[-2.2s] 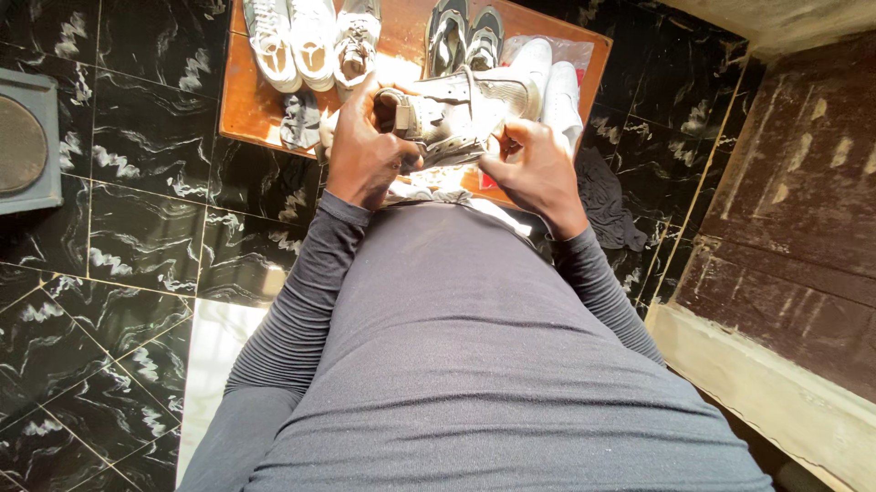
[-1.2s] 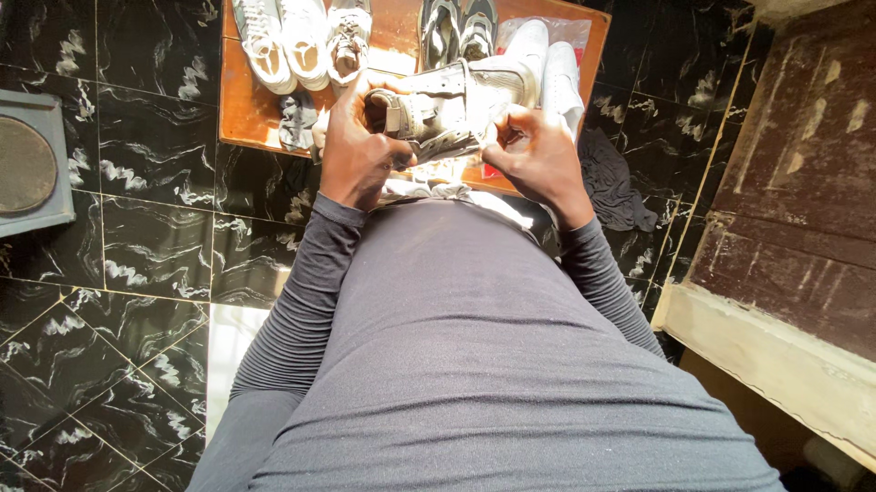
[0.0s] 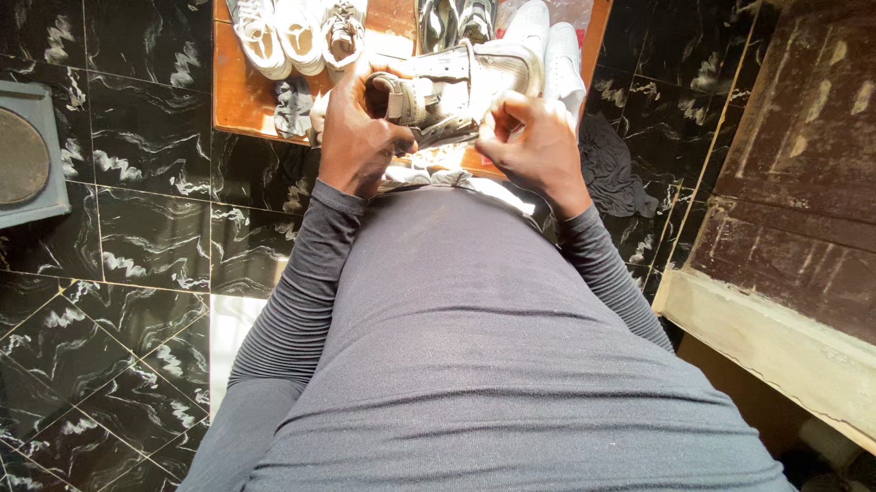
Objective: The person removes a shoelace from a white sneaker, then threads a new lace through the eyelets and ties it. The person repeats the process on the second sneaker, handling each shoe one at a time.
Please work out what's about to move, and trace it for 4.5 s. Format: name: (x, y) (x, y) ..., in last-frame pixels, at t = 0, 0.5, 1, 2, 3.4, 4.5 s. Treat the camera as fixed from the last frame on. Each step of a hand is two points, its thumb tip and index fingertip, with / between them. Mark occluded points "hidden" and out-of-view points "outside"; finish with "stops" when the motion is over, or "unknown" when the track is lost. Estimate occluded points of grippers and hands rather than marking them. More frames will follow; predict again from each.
worn off-white sneaker: (456, 89) (456, 91) (455, 91) (456, 89) (467, 96) (492, 106)
off-white shoelace: (472, 79) (472, 81) (472, 83) (469, 82) (482, 89) (503, 130)
left hand: (406, 136)/(398, 91) (415, 130)/(369, 53) (405, 129)/(397, 80) (403, 127)/(398, 81) (411, 136)/(406, 97) (448, 130)/(455, 81)
right hand: (480, 129)/(493, 131) (485, 142)/(503, 141) (485, 134)/(500, 134) (485, 127)/(493, 125) (495, 139)/(501, 138) (529, 141)/(531, 140)

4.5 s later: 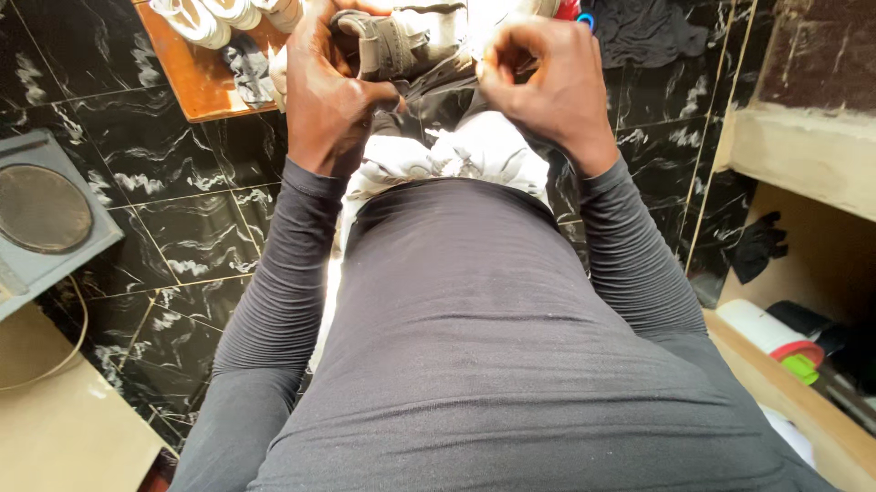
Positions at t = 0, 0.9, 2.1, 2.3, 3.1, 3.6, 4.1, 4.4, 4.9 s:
worn off-white sneaker: (435, 37) (487, 1) outside stops
off-white shoelace: (463, 57) (512, 13) outside outside outside stops
left hand: (392, 85)/(377, 23) (447, 84)/(428, 17) (421, 79)/(404, 9) (422, 79)/(406, 8) (426, 66)/(402, 4) stops
right hand: (499, 61)/(501, 58) (543, 36)/(550, 35) (507, 38)/(514, 36) (520, 31)/(524, 30) (517, 42)/(533, 33) (515, 34)/(524, 25) (510, 39)/(522, 27) (502, 33)/(516, 27) (514, 33)/(525, 31)

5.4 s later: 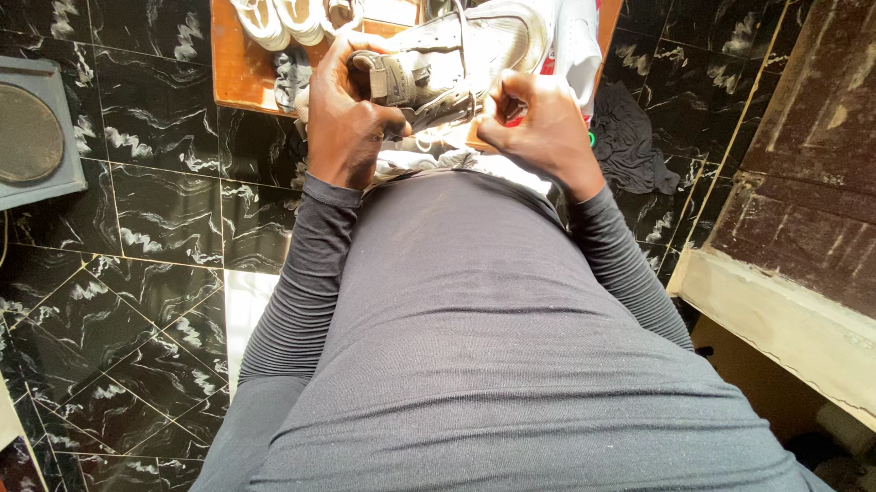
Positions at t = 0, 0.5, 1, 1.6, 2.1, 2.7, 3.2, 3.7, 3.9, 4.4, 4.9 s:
worn off-white sneaker: (449, 64) (455, 70) (455, 73) (450, 73) (448, 69) (451, 72) (463, 70) (417, 58) (392, 40) outside outside
off-white shoelace: (464, 61) (476, 63) (474, 72) (474, 92) (479, 95) (474, 134) (489, 136) (501, 105) (489, 97) (491, 74) (490, 75)
left hand: (394, 109)/(385, 62) (401, 114)/(393, 67) (402, 122)/(397, 72) (405, 118)/(395, 66) (397, 113)/(388, 71) (411, 129)/(377, 35) (429, 126)/(363, 11) (378, 63)/(355, 26) (388, 55)/(352, 27) outside outside
right hand: (483, 120)/(497, 119) (483, 120)/(495, 119) (482, 127)/(495, 117) (486, 123)/(497, 116) (489, 111)/(500, 109) (503, 104)/(498, 84) (546, 115)/(538, 135) (551, 88)/(541, 82) (529, 94)/(521, 91) (530, 78)/(520, 77) (534, 70)/(521, 73)

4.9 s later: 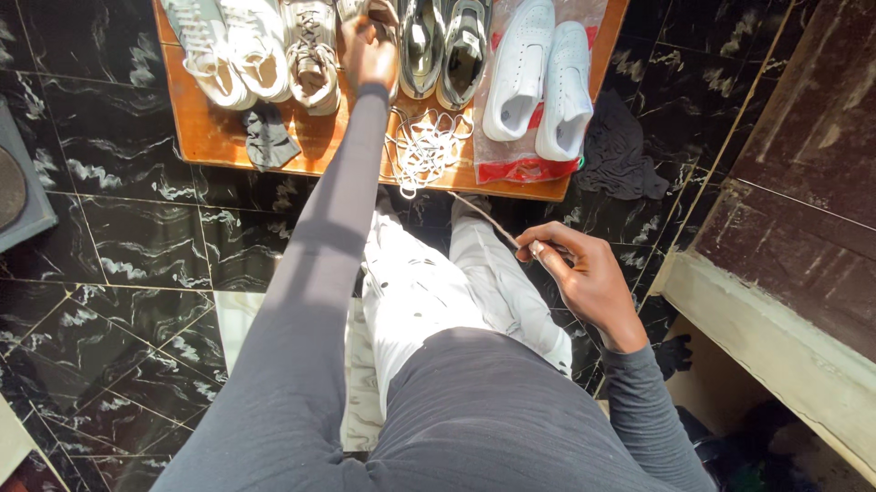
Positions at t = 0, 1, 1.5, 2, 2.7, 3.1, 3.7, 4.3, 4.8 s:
worn off-white sneaker: (312, 52) (312, 52) (312, 52) (312, 52) (332, 29) (343, 90) (390, 157) (456, 149) (453, 171)
off-white shoelace: (487, 219) (517, 154) (399, 148) (375, 145) hidden hidden hidden hidden hidden
off-white shoelace: (309, 36) (309, 36) (309, 36) (309, 36) (309, 36) (328, 81) (383, 174) (460, 195) (460, 206)
left hand: (383, 32)/outside (440, 122)/(435, 113) (429, 185)/(425, 151) (302, 182)/(319, 154) (261, 212)/(276, 193) (307, 192)/(302, 173) (387, 233)/(374, 220) (443, 260)/(449, 237) (449, 253)/(467, 256)
right hand: (536, 246)/(521, 241) (608, 216)/(598, 207) (436, 177)/(416, 173) (326, 166)/(331, 157) (307, 55)/(333, 59) (341, 128)/(354, 116) (429, 250)/(428, 236) (485, 286)/(496, 277) (491, 274)/(501, 264)

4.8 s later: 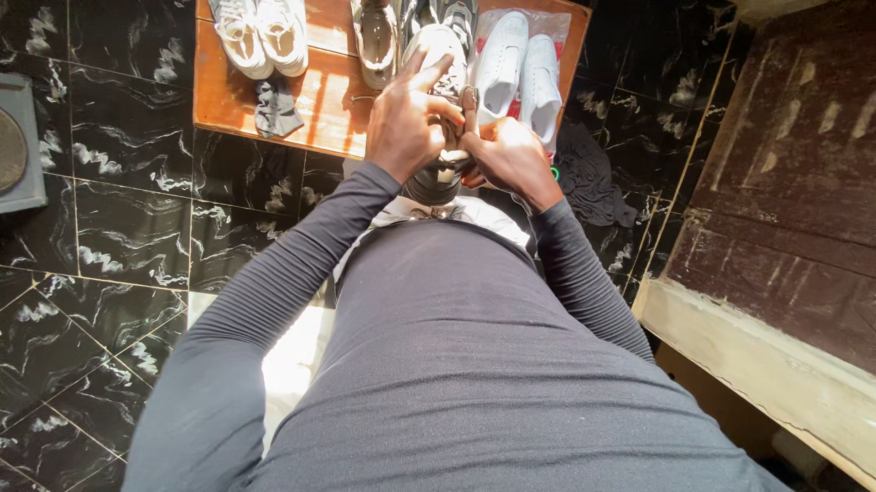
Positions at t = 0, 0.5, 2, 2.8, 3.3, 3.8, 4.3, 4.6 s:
worn off-white sneaker: (438, 107) (443, 91) (427, 86) (415, 88) (449, 80) (466, 100) (465, 88) (455, 87)
off-white shoelace: (446, 85) (442, 64) (417, 72) (408, 81) (399, 97) (395, 89) (446, 80) (427, 78)
left hand: (436, 121)/(450, 119) (431, 93)/(436, 73) (384, 93)/(379, 82) (381, 83)/(398, 69) (351, 87)/(355, 82) (264, 57)/(268, 54) (389, 106)/(391, 107) (403, 102)/(410, 92)
right hand: (469, 138)/(477, 149) (464, 116)/(470, 142) (466, 130)/(468, 144) (466, 150)/(470, 136) (500, 129)/(499, 123) (514, 147)/(514, 137) (509, 138)/(505, 132) (498, 134)/(491, 134)

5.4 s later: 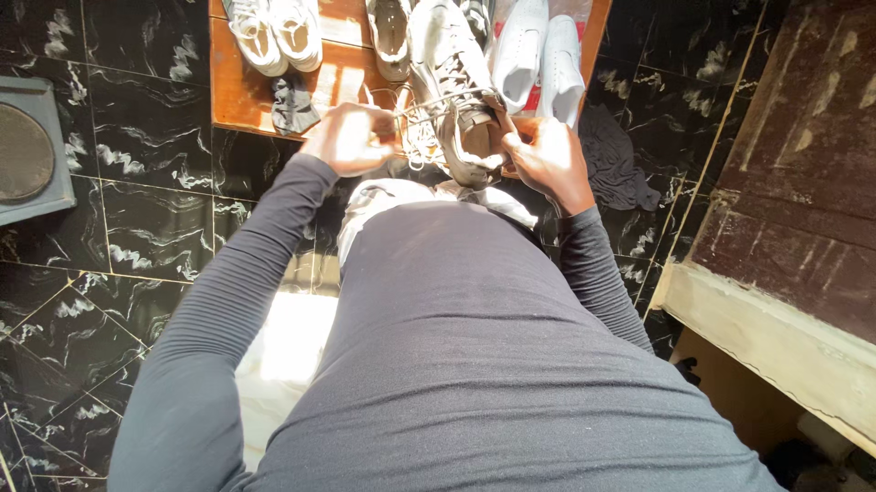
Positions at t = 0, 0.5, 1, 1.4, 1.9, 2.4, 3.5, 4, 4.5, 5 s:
worn off-white sneaker: (456, 87) (459, 86) (478, 46) (423, 33) (447, 36) (459, 39) (434, 79) (458, 89) (465, 84) (452, 88)
off-white shoelace: (427, 98) (388, 83) (477, 33) (431, 4) (451, 36) (498, 49) (444, 77) (468, 91) (462, 90) (456, 90)
left hand: (393, 145)/(395, 119) (272, 46)/(228, 15) (453, 111)/(468, 86) (404, 71)/(385, 36) (423, 115)/(392, 48) (429, 123)/(401, 29) (438, 138)/(406, 67) (441, 148)/(432, 69) (442, 149)/(432, 68) (439, 151)/(419, 66)
right hand: (506, 136)/(505, 131) (505, 132)/(506, 127) (490, 115)/(501, 114) (438, 124)/(449, 116) (455, 94)/(456, 98) (584, 118)/(567, 103) (440, 119)/(455, 116) (454, 125)/(456, 124) (459, 117)/(466, 123) (452, 118)/(462, 114)

